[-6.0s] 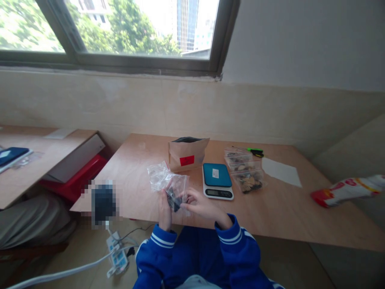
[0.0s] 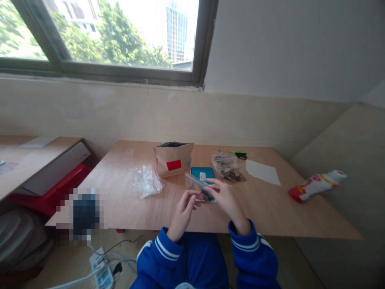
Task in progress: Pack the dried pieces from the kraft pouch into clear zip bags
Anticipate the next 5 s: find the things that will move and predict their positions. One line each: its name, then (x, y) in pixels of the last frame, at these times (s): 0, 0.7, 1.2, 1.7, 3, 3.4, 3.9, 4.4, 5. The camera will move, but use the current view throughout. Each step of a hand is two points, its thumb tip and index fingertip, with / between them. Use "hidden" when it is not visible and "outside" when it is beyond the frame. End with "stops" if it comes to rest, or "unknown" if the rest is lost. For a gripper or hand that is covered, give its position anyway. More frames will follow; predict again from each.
clear zip bag of mixed dried pieces: (202, 190) (171, 213) (169, 215) (171, 200) (172, 199) (171, 199) (167, 197) stops
tan dried slice: hidden hidden hidden hidden (174, 205) (170, 207) (183, 138) hidden hidden
left hand: (195, 195)/(199, 196) (173, 204)/(172, 214) (175, 201)/(170, 212) (179, 202)/(174, 216) (161, 197)/(162, 186) (161, 196)/(164, 187) unknown
right hand: (207, 187)/(204, 180) (174, 206)/(170, 207) (171, 208)/(170, 208) (184, 197)/(184, 203) (177, 198)/(172, 191) (171, 204)/(168, 190) (182, 141)/(187, 129) (180, 157)/(174, 159) (163, 205)/(161, 196)

